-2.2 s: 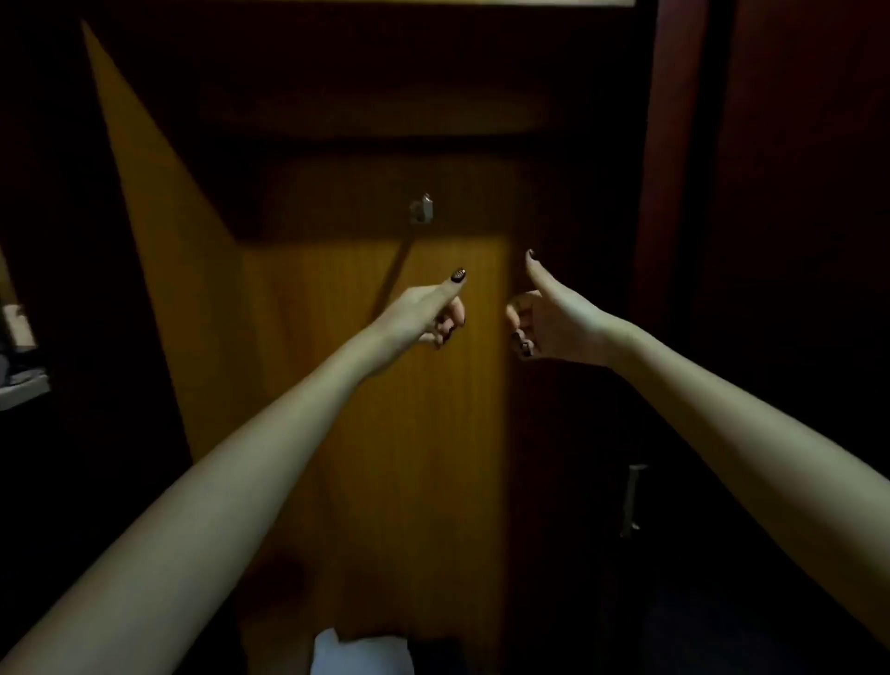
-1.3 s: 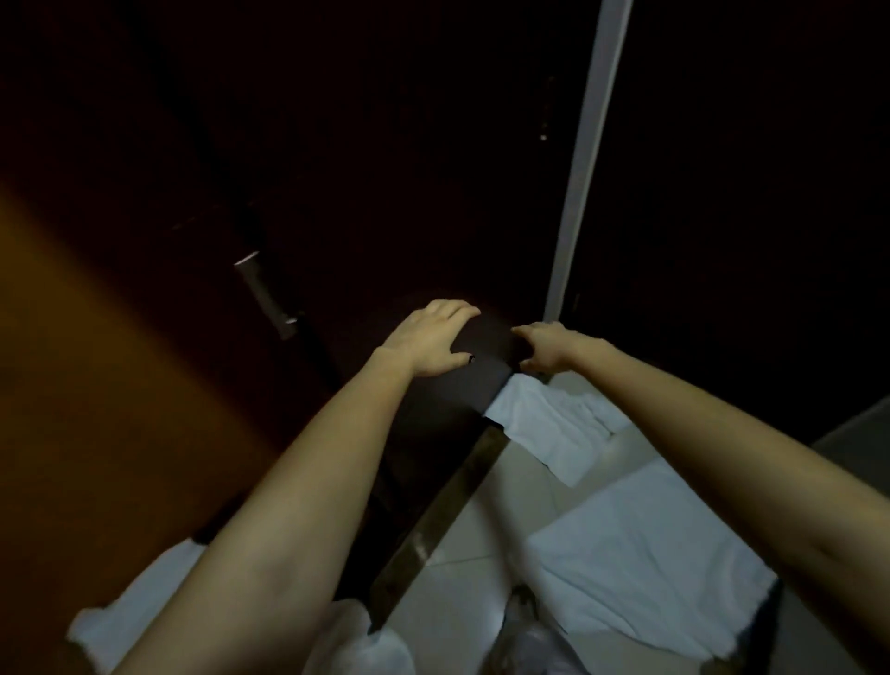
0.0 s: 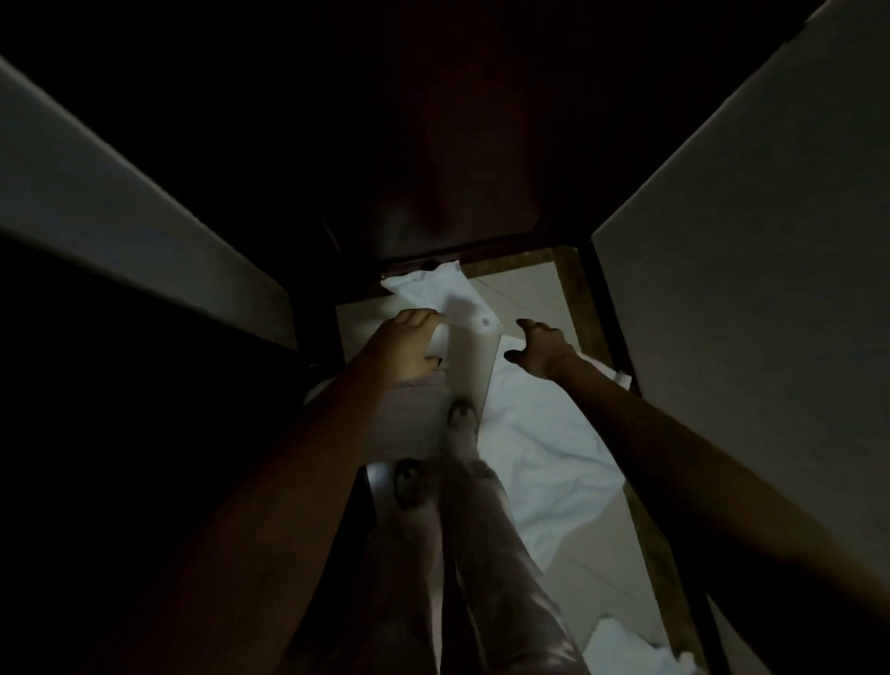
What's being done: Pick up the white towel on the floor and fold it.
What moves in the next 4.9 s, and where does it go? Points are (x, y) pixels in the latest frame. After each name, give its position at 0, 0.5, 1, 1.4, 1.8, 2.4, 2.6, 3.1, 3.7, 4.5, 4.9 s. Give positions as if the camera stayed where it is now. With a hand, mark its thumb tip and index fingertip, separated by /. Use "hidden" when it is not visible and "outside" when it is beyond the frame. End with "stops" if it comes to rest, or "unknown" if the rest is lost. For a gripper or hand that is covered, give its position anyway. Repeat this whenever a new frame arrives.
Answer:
small white towel with red flower: (448, 296) (448, 296) (446, 302) (446, 292) (475, 230) (531, 202) (563, 238) (638, 529) outside hidden hidden
left hand: (441, 358)/(441, 309) (455, 296)/(452, 277) (452, 287)/(447, 273) (467, 265)/(466, 258) (491, 179)/(479, 186) (520, 8)/(511, 30) (553, 79)/(544, 115) outside unknown
right hand: (503, 354)/(522, 319) (485, 310)/(499, 302) (465, 310)/(473, 307) (474, 291)/(477, 282) (510, 224)/(514, 227) (740, 233)/(770, 251) (849, 261)/(870, 306) outside unknown

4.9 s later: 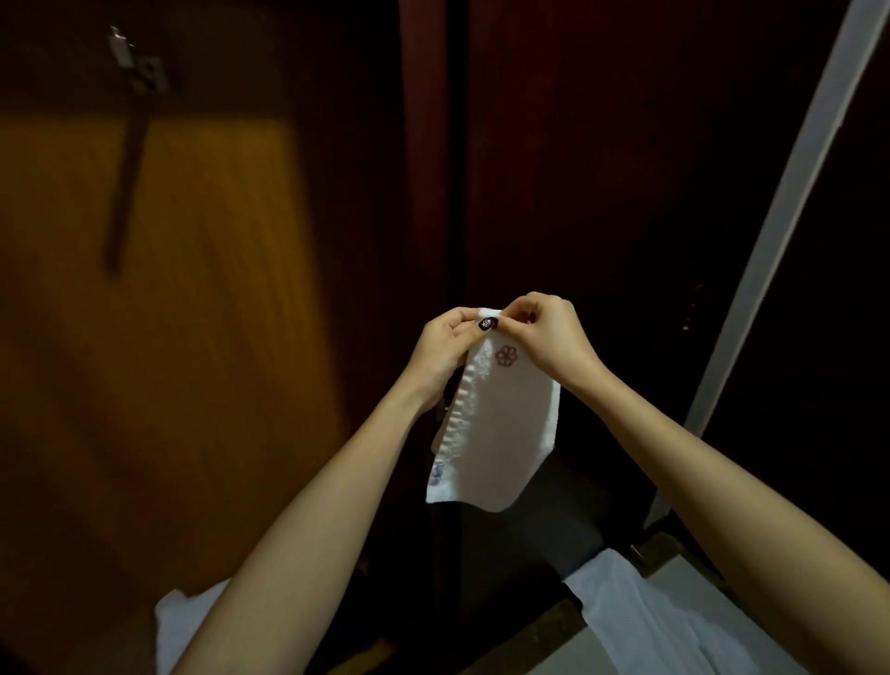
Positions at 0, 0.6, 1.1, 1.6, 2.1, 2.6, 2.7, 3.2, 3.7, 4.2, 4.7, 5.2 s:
small white towel with red flower: (496, 418) (433, 399) (340, 405) (380, 383) (390, 399) (384, 397) (377, 384) (353, 337) (375, 311) (367, 330) (359, 334) (371, 370)
left hand: (487, 321)/(493, 319) (365, 308)/(361, 284) (281, 275)/(286, 266) (296, 287)/(304, 275) (327, 274)/(342, 321) (350, 317)/(342, 301) (348, 303)/(335, 295) (312, 215)/(298, 220) (356, 260)/(320, 240) (382, 393)/(347, 346) (348, 394)/(321, 390) (347, 331)/(332, 308)
right hand: (495, 313)/(497, 321) (445, 295)/(474, 298) (375, 295)/(391, 300) (394, 281)/(371, 280) (361, 328)/(354, 324) (355, 302)/(363, 307) (352, 292)/(366, 305) (356, 329)/(350, 331) (380, 301)/(378, 315) (370, 294)/(382, 314) (363, 295)/(368, 311) (357, 323)/(349, 333)

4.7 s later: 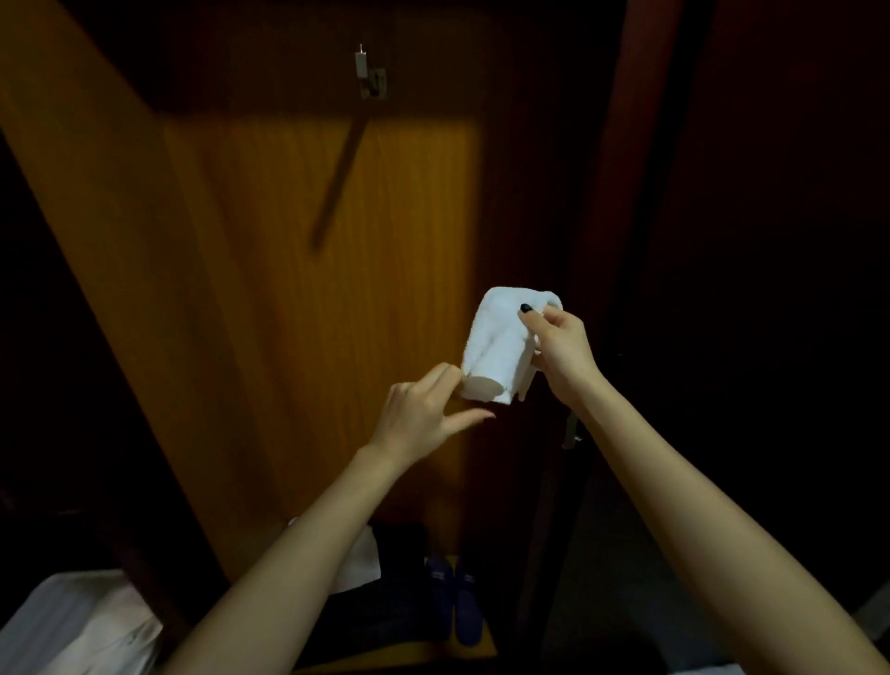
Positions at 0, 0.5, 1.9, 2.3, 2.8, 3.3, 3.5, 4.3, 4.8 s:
small white towel with red flower: (502, 344) (507, 383) (512, 388) (540, 399) (497, 368) (493, 415) (508, 406) (506, 406) (515, 395)
left hand: (480, 402)/(455, 390) (491, 338)/(481, 312) (528, 315)/(529, 301) (513, 306)/(519, 281) (469, 312)/(466, 292) (459, 321)/(446, 314) (461, 313)/(441, 307) (472, 269)/(479, 281) (506, 273)/(508, 261)
right hand: (516, 305)/(516, 322) (504, 333)/(493, 341) (536, 327)/(555, 292) (527, 314)/(537, 314) (549, 323)/(573, 335) (544, 319)/(562, 327) (546, 304)/(553, 287) (516, 311)/(513, 310) (506, 297)/(506, 300)

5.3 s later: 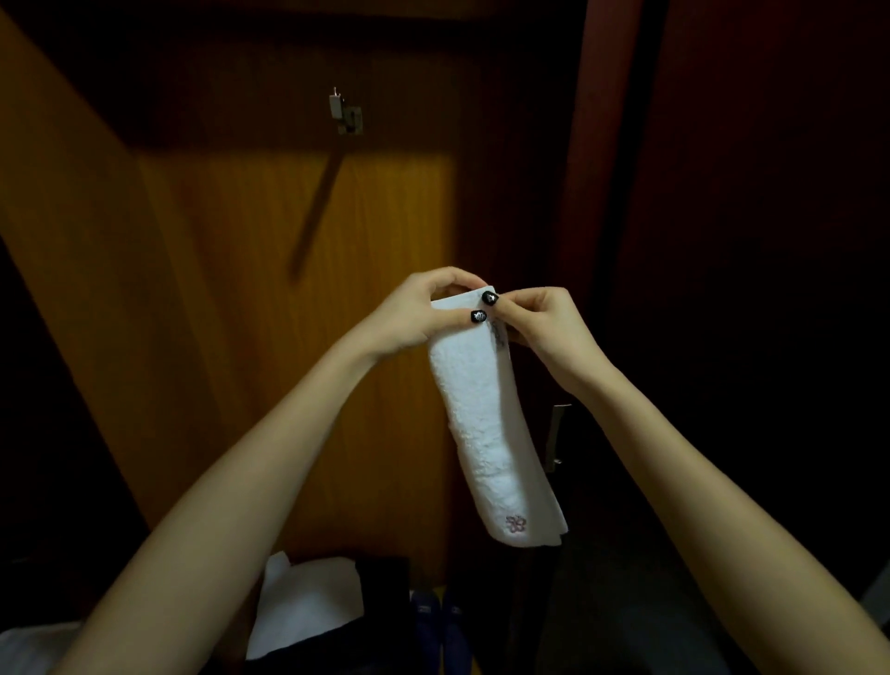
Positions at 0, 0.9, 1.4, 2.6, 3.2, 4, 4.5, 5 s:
small white towel with red flower: (491, 418) (505, 343) (503, 332) (477, 344) (430, 232) (321, 47) (336, 103) (336, 110)
left hand: (484, 314)/(488, 289) (433, 236)/(430, 216) (416, 244)/(410, 228) (376, 253)/(370, 238) (300, 209)/(296, 166) (208, 12)/outside (263, 120)/(243, 121) (308, 149)/(306, 132)
right hand: (487, 291)/(476, 316) (566, 398)/(551, 420) (604, 377)/(592, 382) (583, 384)/(580, 391) (543, 230)/(528, 239) (414, 57)/(405, 30) (406, 137)/(405, 131) (370, 154)/(378, 137)

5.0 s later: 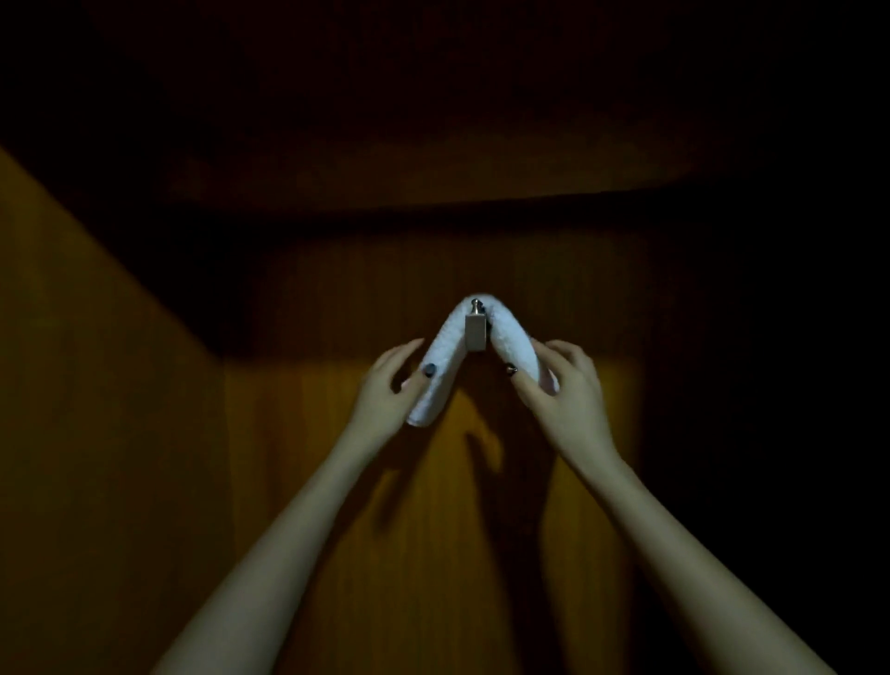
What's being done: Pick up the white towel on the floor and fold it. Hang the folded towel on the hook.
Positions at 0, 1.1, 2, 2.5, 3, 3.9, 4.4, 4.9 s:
small white towel with red flower: (476, 320) (397, 656) stops
left hand: (428, 364)/(427, 339) (477, 596)/(454, 526) unknown
right hand: (518, 370)/(529, 342) (556, 641)/(573, 570) unknown

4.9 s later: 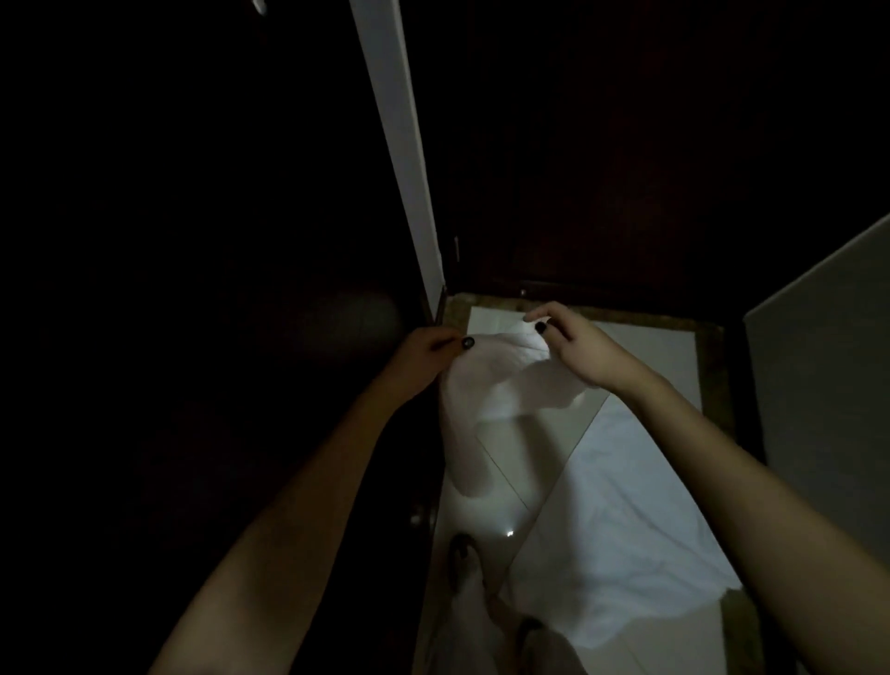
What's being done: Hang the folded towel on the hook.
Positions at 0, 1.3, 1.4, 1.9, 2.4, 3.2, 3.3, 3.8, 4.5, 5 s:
white waffle-textured towel: (494, 383) outside outside outside hidden hidden hidden hidden hidden hidden
left hand: (465, 343)/(464, 363) outside outside unknown

